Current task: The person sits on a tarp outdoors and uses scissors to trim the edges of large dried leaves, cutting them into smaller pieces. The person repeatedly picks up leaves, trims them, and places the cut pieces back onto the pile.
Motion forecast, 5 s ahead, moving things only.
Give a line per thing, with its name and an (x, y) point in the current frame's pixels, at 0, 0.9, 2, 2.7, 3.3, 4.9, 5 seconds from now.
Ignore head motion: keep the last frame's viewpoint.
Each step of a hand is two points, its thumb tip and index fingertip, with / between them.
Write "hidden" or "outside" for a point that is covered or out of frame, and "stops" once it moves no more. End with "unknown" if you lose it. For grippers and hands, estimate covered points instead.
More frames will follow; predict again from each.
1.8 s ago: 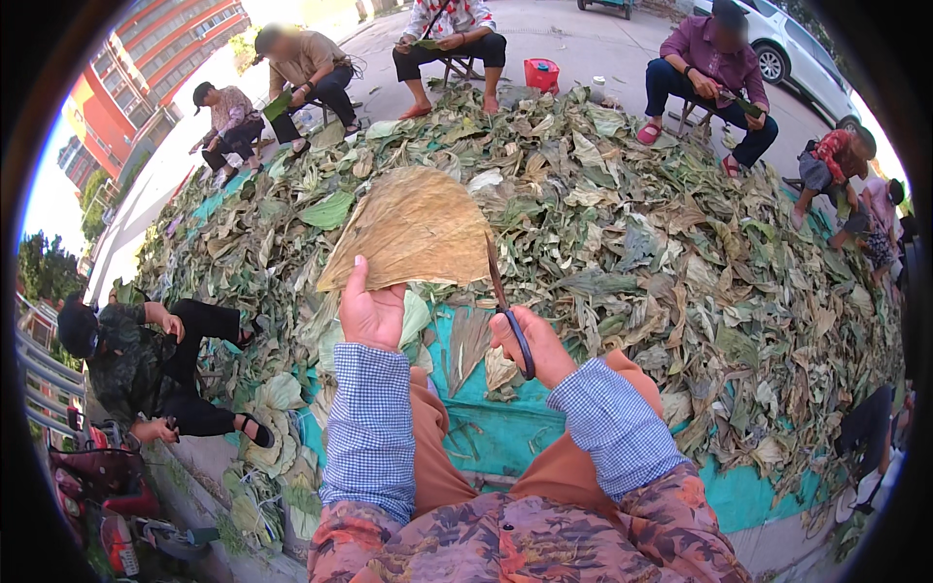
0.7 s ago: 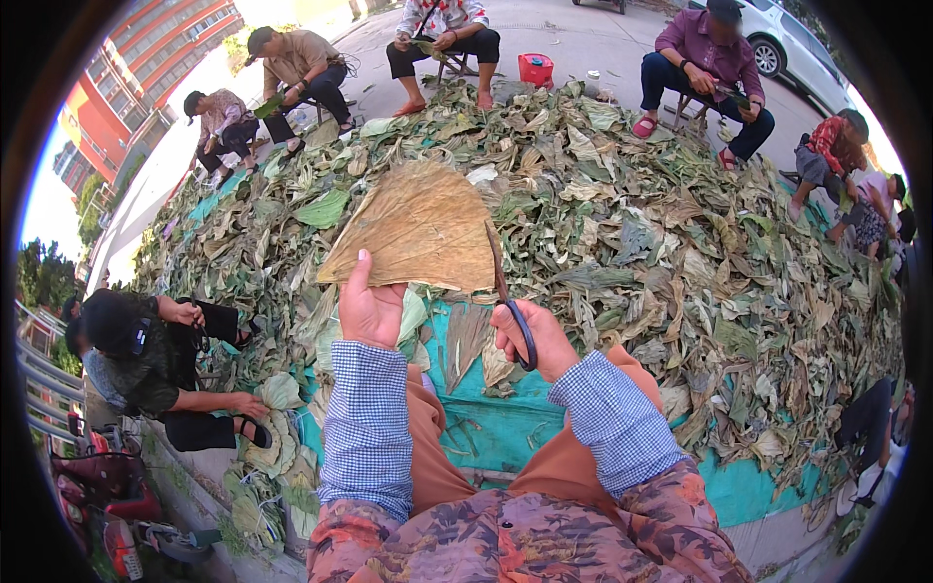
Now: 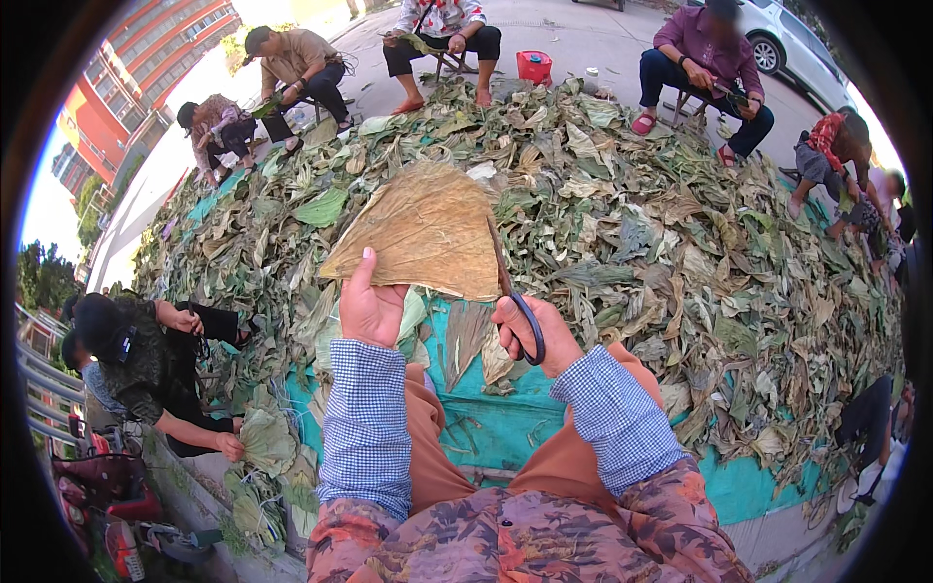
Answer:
tan fan-shaped dried leaf: (420, 236) (434, 242) (449, 256) (454, 264) (457, 266) (418, 221) (419, 221)
dark-handled scissors: (510, 291) (516, 287) (529, 283) (536, 285) (547, 281) (508, 300) (508, 300)
left hand: (370, 250)/(375, 234) (381, 251)/(388, 236) (392, 255)/(400, 239) (396, 257)/(403, 241) (401, 256)/(407, 241) (372, 248)/(379, 234) (372, 248)/(380, 234)
right hand: (503, 295)/(498, 325) (506, 292)/(502, 317) (519, 289)/(518, 311) (524, 291)/(526, 315) (535, 285)/(533, 307) (498, 310)/(500, 328) (499, 309)/(500, 327)

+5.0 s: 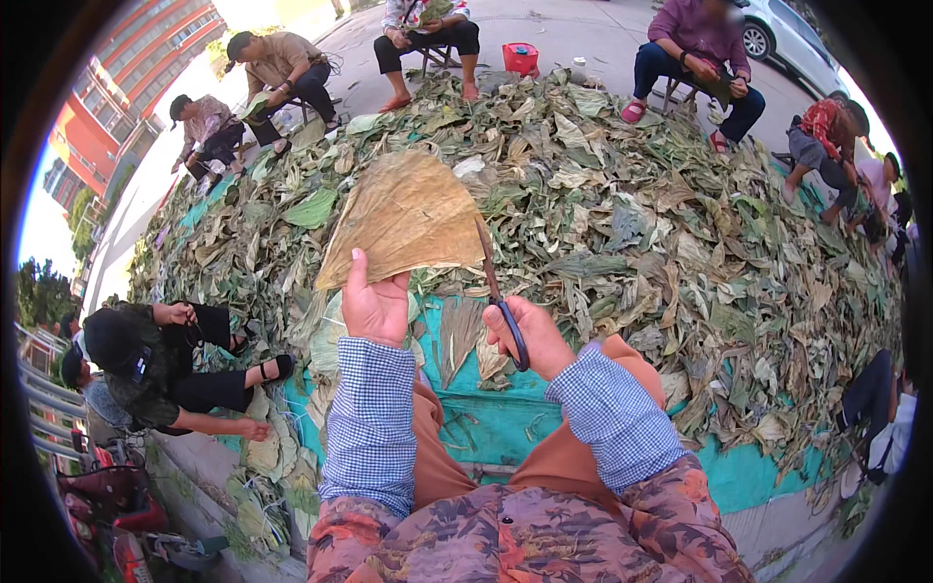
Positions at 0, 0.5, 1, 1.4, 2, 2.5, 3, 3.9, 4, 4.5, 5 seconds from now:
tan fan-shaped dried leaf: (402, 220) (412, 225) (397, 230) (405, 219) (417, 221) (427, 222) (426, 222) (425, 225) (428, 225) (443, 226) (435, 228)
dark-handled scissors: (496, 296) (500, 292) (480, 295) (496, 292) (516, 293) (512, 292) (519, 289) (515, 289) (517, 290) (525, 293) (520, 298)
right hand: (486, 305)/(489, 323) (491, 301)/(490, 320) (471, 307)/(479, 322) (483, 306)/(491, 317) (505, 304)/(514, 329) (497, 304)/(506, 319) (510, 295)/(511, 323) (506, 298)/(509, 322) (506, 298)/(509, 321) (519, 299)/(510, 316) (513, 305)/(504, 318)

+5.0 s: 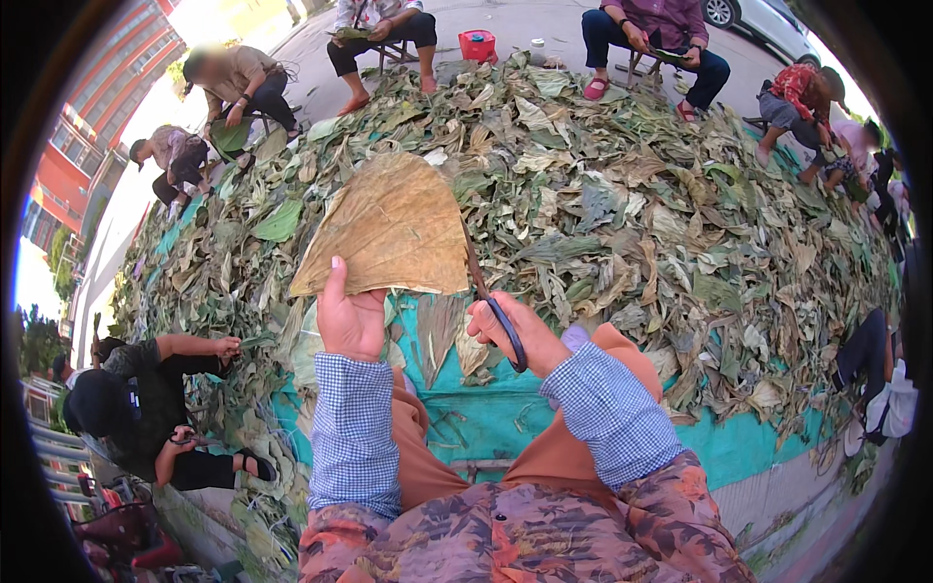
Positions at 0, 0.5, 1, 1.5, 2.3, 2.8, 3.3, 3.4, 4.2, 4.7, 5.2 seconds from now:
tan fan-shaped dried leaf: (389, 232) (383, 234) (392, 234) (397, 234) (406, 241) (436, 235) (421, 242) (422, 241) (432, 247) (418, 260) (423, 264)
dark-handled scissors: (484, 294) (479, 298) (479, 290) (482, 289) (490, 286) (510, 280) (500, 283) stops
left hand: (336, 259)/(344, 241) (329, 261)/(337, 243) (339, 259)/(347, 242) (343, 259)/(353, 242) (355, 257)/(362, 239) (379, 249)/(388, 235) (373, 253)/(383, 241) (373, 253)/(382, 241) (382, 256)/(392, 245) (367, 265)/(368, 250) (368, 264)/(366, 247)
right hand: (476, 303)/(471, 316) (468, 311)/(472, 320) (468, 304)/(475, 324) (471, 300)/(473, 321) (478, 296)/(479, 319) (514, 277)/(487, 303) (500, 281)/(496, 314) (499, 282)/(497, 313) (508, 272)/(492, 307) (488, 290)/(487, 313) (494, 282)/(488, 309)

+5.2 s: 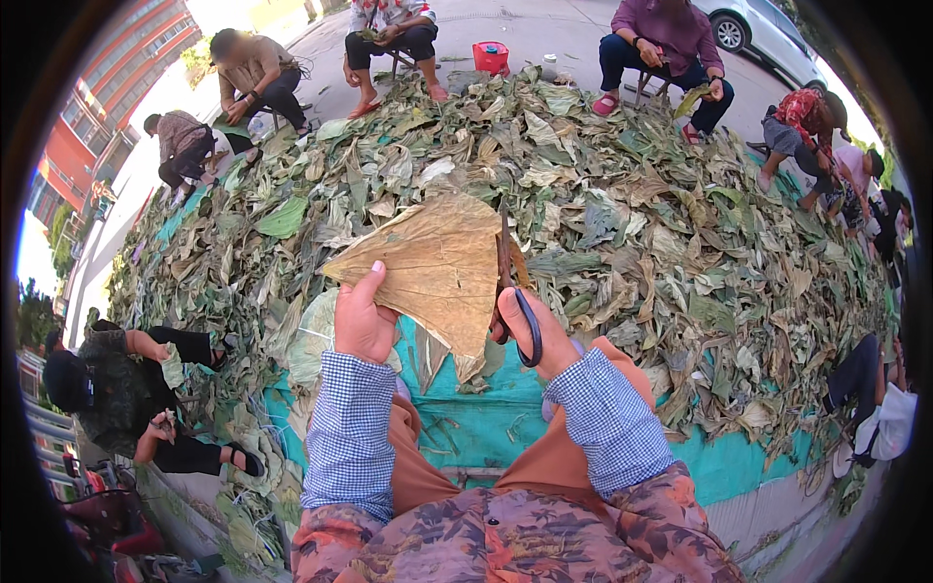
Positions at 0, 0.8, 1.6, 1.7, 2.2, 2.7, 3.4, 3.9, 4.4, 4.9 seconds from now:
tan fan-shaped dried leaf: (433, 268) (432, 270) (431, 276) (432, 276) (460, 286) (482, 273) (484, 270) (494, 260) (487, 251) (478, 247)
dark-handled scissors: (507, 287) (505, 288) (507, 281) (509, 281) (539, 270) (566, 260) (573, 260) (581, 258) (568, 251) (554, 259)
left hand: (380, 264)/(378, 248) (379, 266)/(376, 248) (380, 266)/(378, 249) (380, 266)/(379, 249) (410, 270)/(409, 257) (440, 288)/(440, 270) (455, 291)/(455, 276) (468, 297)/(469, 271) (454, 292)/(455, 264) (454, 291)/(453, 262)
right hand: (503, 290)/(494, 317) (498, 291)/(493, 320) (499, 289)/(495, 313) (499, 289)/(497, 311) (516, 280)/(515, 283) (539, 266)/(543, 266) (549, 264)/(555, 268) (557, 260)/(557, 252) (545, 258)/(545, 245) (531, 268)/(532, 247)

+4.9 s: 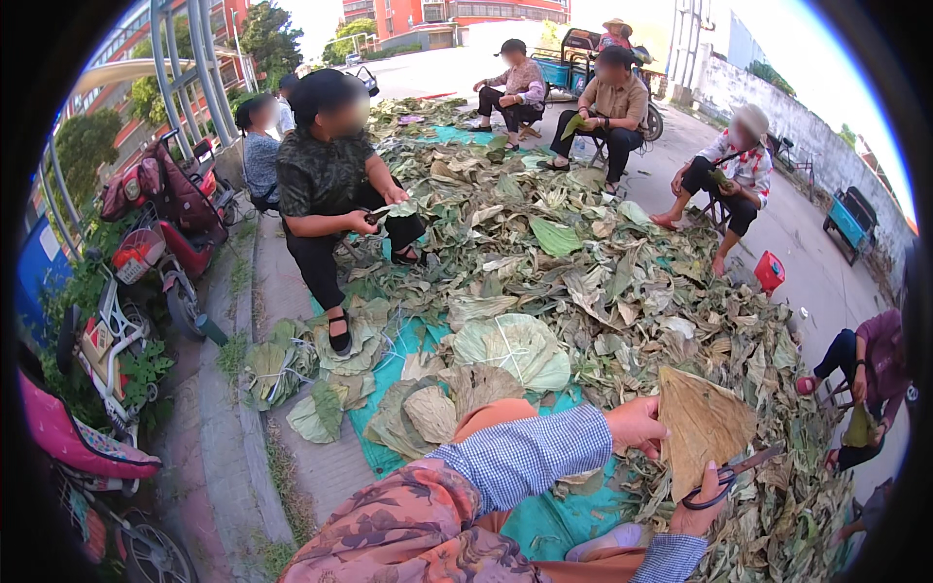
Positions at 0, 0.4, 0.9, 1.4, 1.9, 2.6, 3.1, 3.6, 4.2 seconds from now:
tan fan-shaped dried leaf: (703, 424) (697, 421) (703, 429) (686, 442) (682, 439) (679, 445) (687, 441) (691, 435) (682, 438)
left hand: (670, 435)/(681, 417) (674, 444)/(679, 432) (673, 455)/(674, 451) (664, 457)/(663, 456) (662, 457)/(665, 453) (665, 431)/(662, 430) (666, 398)/(662, 403) (658, 380)/(659, 395) (648, 383)/(646, 375)

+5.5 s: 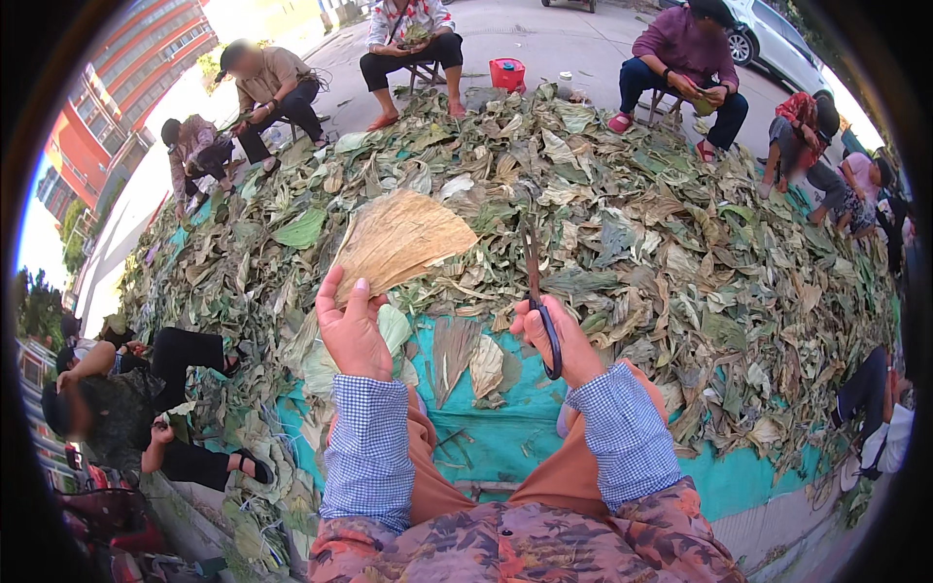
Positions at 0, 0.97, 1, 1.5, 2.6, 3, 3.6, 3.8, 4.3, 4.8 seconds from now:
tan fan-shaped dried leaf: (397, 240) (412, 228) (413, 228) (411, 223) (429, 239) (433, 237) (449, 252) (450, 254) (461, 258) (462, 265)
dark-handled scissors: (535, 297) (510, 313) (510, 314) (516, 316) (522, 313) (524, 312) (525, 310) (526, 310) stops
left hand: (362, 283)/(341, 268) (380, 284)/(353, 261) (381, 284)/(354, 261) (378, 284)/(354, 262) (393, 286)/(373, 263) (394, 287)/(376, 263) (403, 290)/(386, 262) (404, 290)/(388, 262) (410, 292)/(394, 262) (413, 294)/(397, 263)
right hand: (526, 310)/(520, 311) (505, 325)/(499, 336) (505, 325)/(499, 337) (502, 331)/(509, 341) (505, 330)/(514, 336) (507, 327)/(516, 334) (511, 323)/(521, 338) (511, 324)/(522, 339) (523, 311)/(511, 334) (523, 313)/(520, 338)

